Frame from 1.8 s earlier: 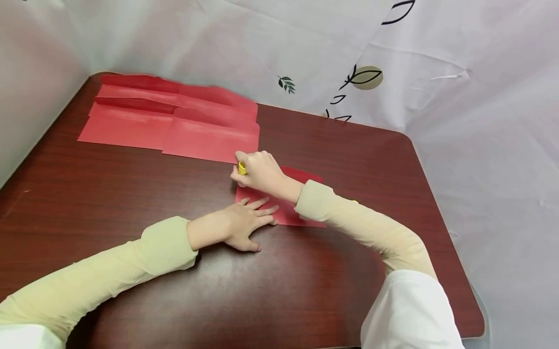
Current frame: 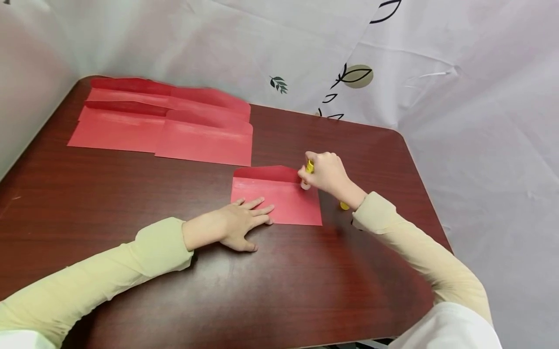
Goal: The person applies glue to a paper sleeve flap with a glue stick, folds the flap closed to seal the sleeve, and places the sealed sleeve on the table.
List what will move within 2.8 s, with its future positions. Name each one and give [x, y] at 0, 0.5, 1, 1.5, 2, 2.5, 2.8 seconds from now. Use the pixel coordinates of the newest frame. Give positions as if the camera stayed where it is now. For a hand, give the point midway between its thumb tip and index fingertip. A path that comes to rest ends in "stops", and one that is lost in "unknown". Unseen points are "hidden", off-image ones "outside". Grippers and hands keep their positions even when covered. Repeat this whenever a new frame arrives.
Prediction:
yellow and white glue stick: [308, 174] [244, 174] [249, 171] [273, 173] [308, 178] [314, 165] [305, 160]
left hand: [259, 239] [258, 239] [258, 238] [259, 238] [259, 238] [253, 231] [251, 221]
right hand: [302, 167] [237, 168] [241, 167] [268, 168] [304, 173] [310, 160] [303, 157]

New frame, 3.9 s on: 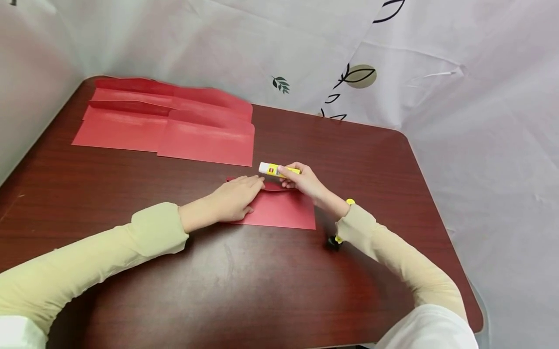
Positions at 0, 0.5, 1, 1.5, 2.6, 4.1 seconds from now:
yellow and white glue stick: [279, 171] [275, 177] [273, 178] [275, 178] [292, 178] [314, 181]
left hand: [254, 199] [260, 206] [261, 210] [244, 207] [237, 203] [253, 215]
right hand: [276, 170] [270, 177] [270, 179] [271, 180] [289, 180] [315, 183]

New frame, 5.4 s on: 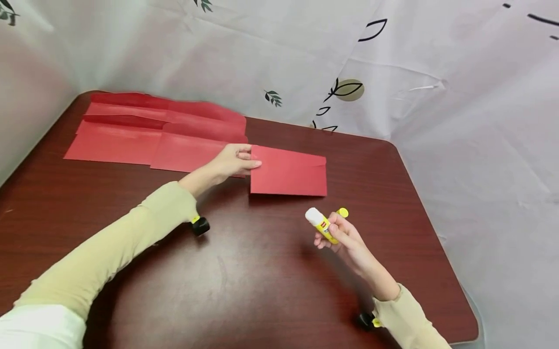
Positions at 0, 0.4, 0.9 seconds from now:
yellow and white glue stick: [323, 226] [316, 232] [310, 236]
red paper envelope: [288, 172] [319, 176] [327, 185]
left hand: [254, 155] [285, 155] [295, 165]
right hand: [325, 230] [319, 238] [312, 241]

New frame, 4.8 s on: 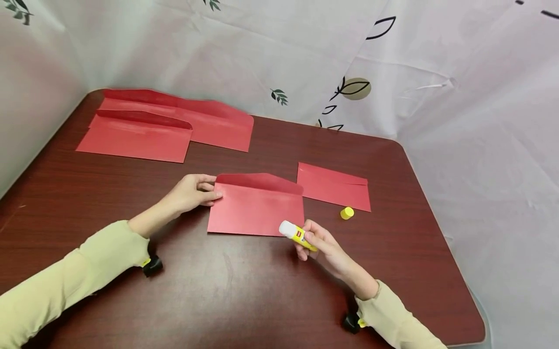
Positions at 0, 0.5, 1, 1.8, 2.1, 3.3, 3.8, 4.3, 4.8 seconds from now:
yellow and white glue stick: [299, 236] [302, 225] [309, 199] [299, 195] [292, 195] [246, 189] [223, 187] [211, 188] [232, 190]
left hand: [214, 187] [228, 208] [244, 251] [239, 244] [239, 245] unknown
right hand: [300, 239] [302, 227] [302, 199] [294, 193] [287, 192] [238, 186] [213, 184] [202, 185] [223, 189]

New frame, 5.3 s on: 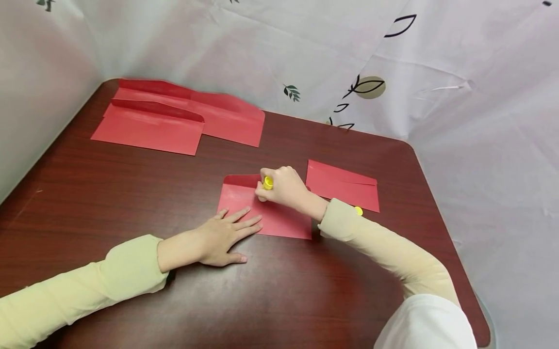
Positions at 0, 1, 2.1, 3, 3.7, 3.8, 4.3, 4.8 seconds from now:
yellow and white glue stick: [266, 188] [316, 194] [287, 185] [241, 179] [227, 176] [229, 172] [268, 153] [282, 162]
right hand: [259, 187] [310, 192] [279, 183] [231, 176] [215, 172] [218, 167] [261, 153] [274, 163]

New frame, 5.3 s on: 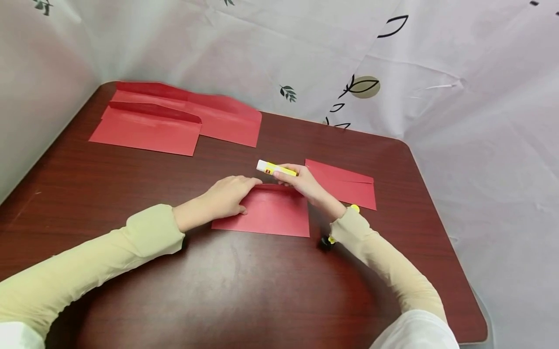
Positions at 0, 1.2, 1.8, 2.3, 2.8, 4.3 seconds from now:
yellow and white glue stick: [278, 171] [274, 186] [276, 187] [276, 188] [277, 187] [293, 184]
left hand: [250, 198] [258, 217] [258, 217] [253, 217] [238, 215] [277, 215]
right hand: [270, 172] [265, 189] [268, 191] [268, 191] [269, 191] [286, 186]

